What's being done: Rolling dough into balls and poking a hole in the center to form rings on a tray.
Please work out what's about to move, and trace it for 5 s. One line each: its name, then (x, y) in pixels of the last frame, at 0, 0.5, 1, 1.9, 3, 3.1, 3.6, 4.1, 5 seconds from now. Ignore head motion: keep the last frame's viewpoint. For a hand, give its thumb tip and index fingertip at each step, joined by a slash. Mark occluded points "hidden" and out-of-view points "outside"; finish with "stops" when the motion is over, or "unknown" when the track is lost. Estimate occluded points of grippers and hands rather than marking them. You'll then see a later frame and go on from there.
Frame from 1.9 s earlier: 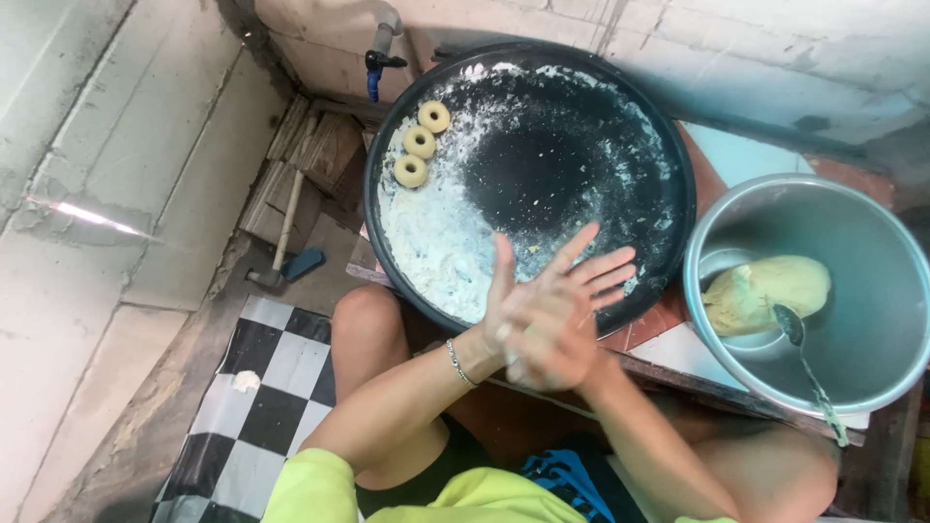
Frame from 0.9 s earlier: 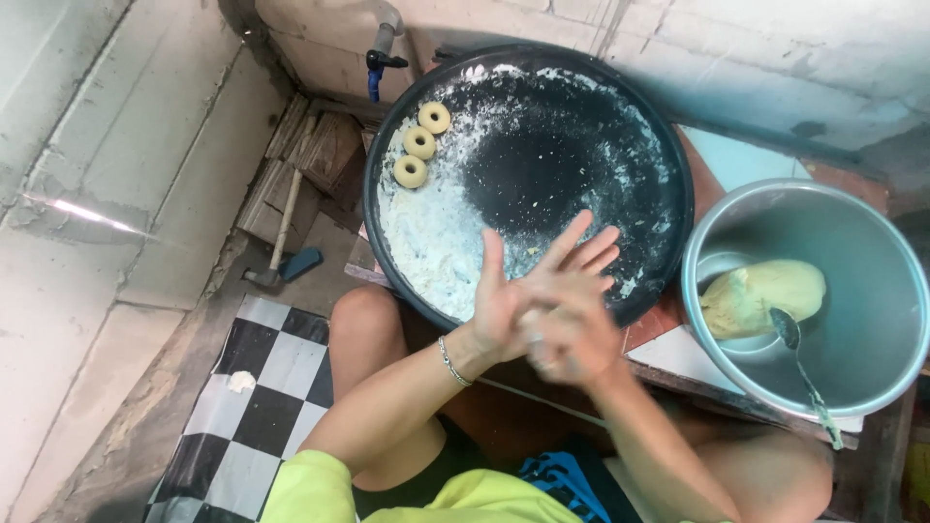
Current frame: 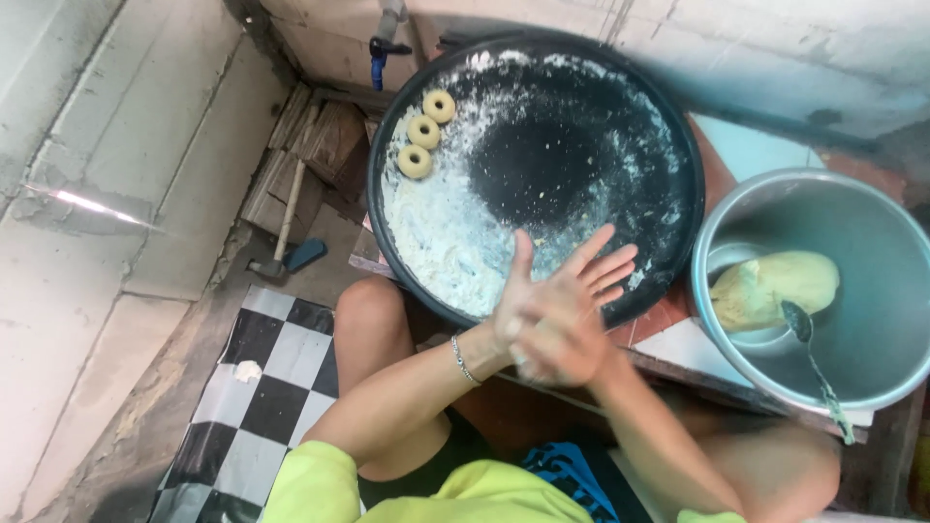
small pale dough piece: hidden (562, 318) (549, 331) (576, 314) (580, 322) (578, 323) (569, 329) (560, 334) (561, 327)
left hand: (495, 228)/(595, 216) (489, 221)/(594, 211) (502, 231)/(610, 221) (491, 225)/(601, 214) (501, 225)/(620, 221) (497, 229)/(612, 222) (503, 235)/(599, 221) (500, 228)/(606, 214) (474, 228)/(589, 204)
right hand: (516, 349)/(510, 325) (542, 324)/(542, 288) (511, 364)/(506, 330) (551, 313)/(555, 287) (563, 322)/(563, 303) (559, 324)/(556, 321) (493, 359)/(487, 348) (531, 338)/(539, 311) (544, 339)/(541, 307)

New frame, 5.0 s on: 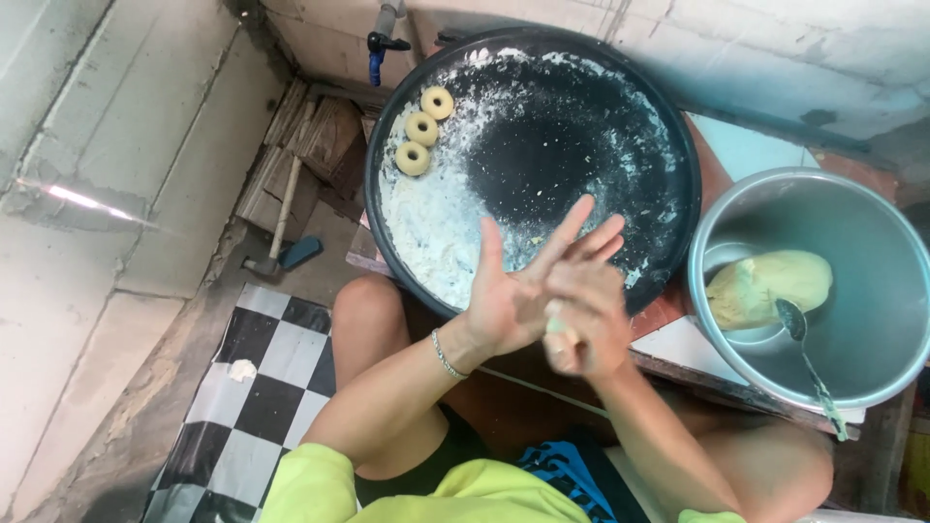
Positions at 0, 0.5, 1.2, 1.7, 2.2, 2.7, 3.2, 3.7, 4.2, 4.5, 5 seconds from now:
left hand: (473, 225)/(590, 201) (506, 240)/(607, 225) (493, 226)/(597, 212) (506, 236)/(616, 233) (507, 229)/(609, 228) (509, 240)/(625, 239) (510, 246)/(616, 240) (481, 229)/(599, 220) (507, 241)/(606, 227) (491, 233)/(603, 221) (506, 233)/(614, 232)
right hand: (543, 338)/(540, 305) (526, 340)/(535, 323) (500, 352)/(505, 341) (528, 329)/(529, 299) (570, 311)/(567, 288) (510, 364)/(507, 331) (542, 342)/(534, 308) (561, 324)/(558, 320) (516, 355)/(514, 338) (534, 325)/(532, 326) (527, 330)/(520, 313)

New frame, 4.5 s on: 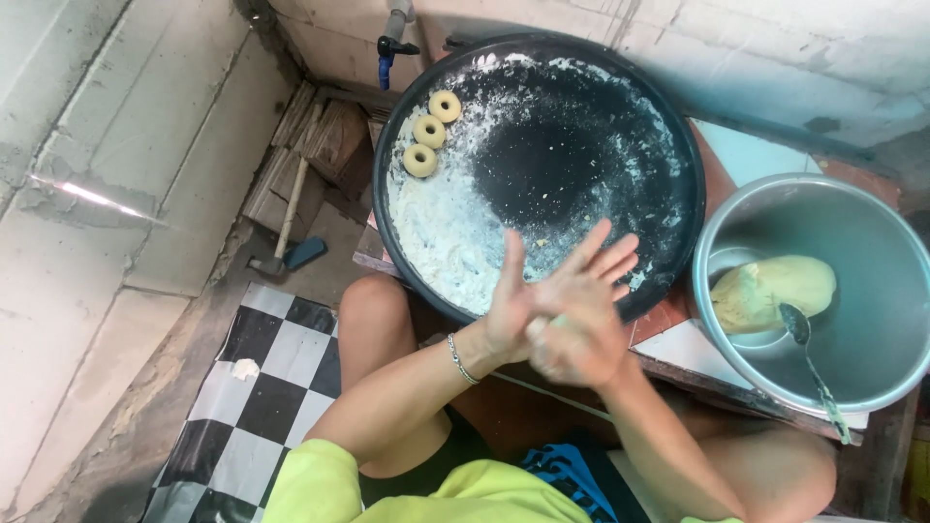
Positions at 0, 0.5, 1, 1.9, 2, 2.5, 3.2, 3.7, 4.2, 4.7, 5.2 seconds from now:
small pale dough piece: (556, 333) (561, 326) (558, 322) (553, 315) (559, 316) hidden hidden hidden (548, 306) (548, 322) (442, 221)
left hand: (496, 232)/(607, 221) (511, 232)/(618, 233) (495, 224)/(608, 216) (496, 223)/(597, 220) (510, 228)/(608, 233) (500, 213)/(597, 221) (507, 224)/(617, 250) (506, 236)/(601, 230) (494, 219)/(597, 222) (508, 235)/(602, 229) (354, 172)/(450, 125)
right hand: (537, 324)/(536, 325) (531, 329)/(524, 311) (566, 305)/(559, 288) (534, 307)/(528, 273) (526, 317)/(523, 265) (504, 321)/(512, 258) (562, 314)/(544, 282) (512, 363)/(489, 309) (587, 337)/(549, 256) (529, 356)/(507, 265) (493, 305)/(485, 279)

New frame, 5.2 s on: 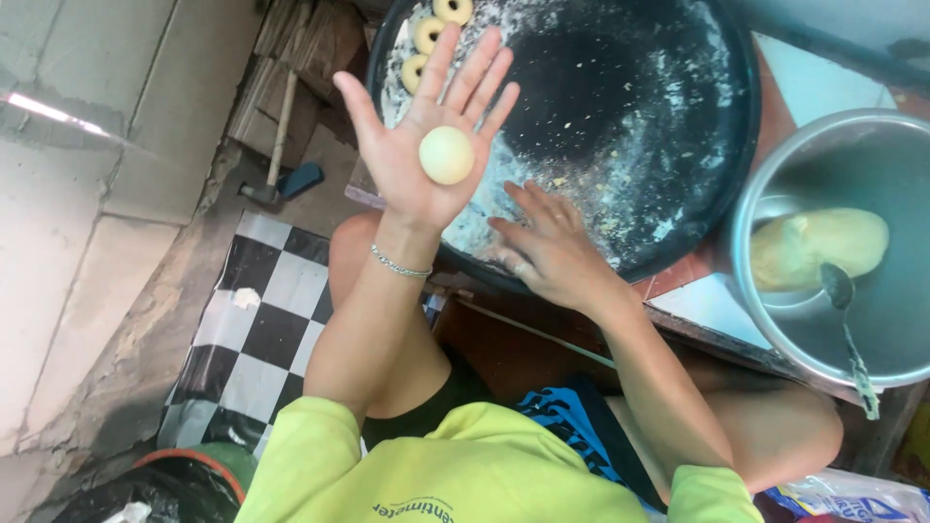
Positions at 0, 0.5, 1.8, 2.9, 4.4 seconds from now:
small pale dough piece: (446, 154) (482, 183) (513, 205) (533, 208) (508, 216)
left hand: (334, 85)/(459, 23) (387, 90)/(520, 55) (442, 114)/(561, 91) (468, 117)/(585, 105) (432, 102)/(577, 94)
right hand: (502, 252)/(494, 222) (489, 266)/(486, 257) (535, 249)/(533, 186) (499, 263)/(509, 211) (510, 272)/(522, 214)

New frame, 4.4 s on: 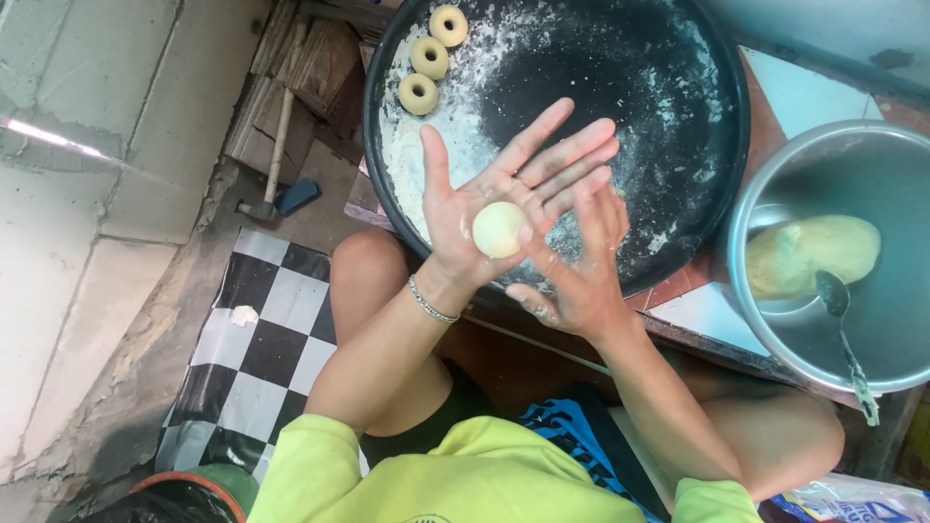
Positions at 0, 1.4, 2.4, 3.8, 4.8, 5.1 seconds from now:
small pale dough piece: (500, 230) (495, 213) (509, 221) (503, 220) (507, 221) (526, 233)
left hand: (422, 121)/(564, 108) (421, 122)/(539, 103) (444, 125)/(561, 117) (456, 142)/(561, 121) (465, 149)/(561, 122) (520, 316)/(544, 116)
right hand: (505, 284)/(514, 226) (519, 270)/(518, 209) (527, 272)/(525, 226) (520, 266)/(509, 234) (527, 262)/(513, 232) (588, 230)/(521, 238)

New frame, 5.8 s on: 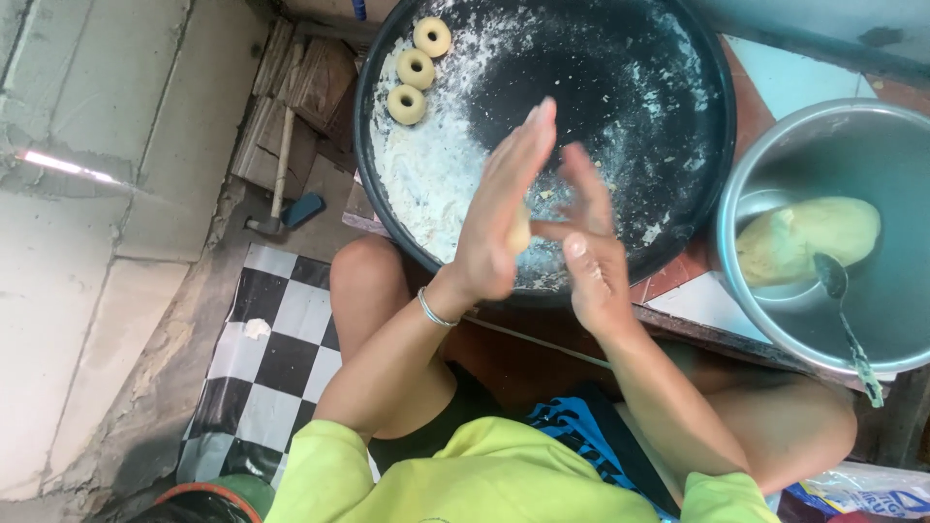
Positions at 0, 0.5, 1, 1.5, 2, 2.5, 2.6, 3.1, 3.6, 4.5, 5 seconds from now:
small pale dough piece: (519, 228) (522, 212) (506, 220) (466, 189) (474, 203) (473, 201) (472, 201) (497, 212) (510, 213) (517, 217) (525, 217)
left hand: (485, 282)/(552, 125) (510, 171)/(547, 155) (482, 147)/(529, 171) (402, 125)/(472, 127) (407, 133)/(492, 132) (408, 132)/(490, 130) (404, 131)/(489, 129) (440, 138)/(518, 141) (474, 197)/(501, 104) (464, 243)/(537, 129) (466, 220)/(543, 116)
right hand: (576, 240)/(521, 224) (551, 232)/(513, 215) (545, 236)/(524, 220) (480, 263)/(487, 237) (499, 271)/(488, 248) (467, 286)/(468, 277) (486, 274)/(487, 250) (501, 261)/(493, 213) (559, 241)/(518, 216) (573, 246)/(511, 217) (582, 256)/(518, 215)

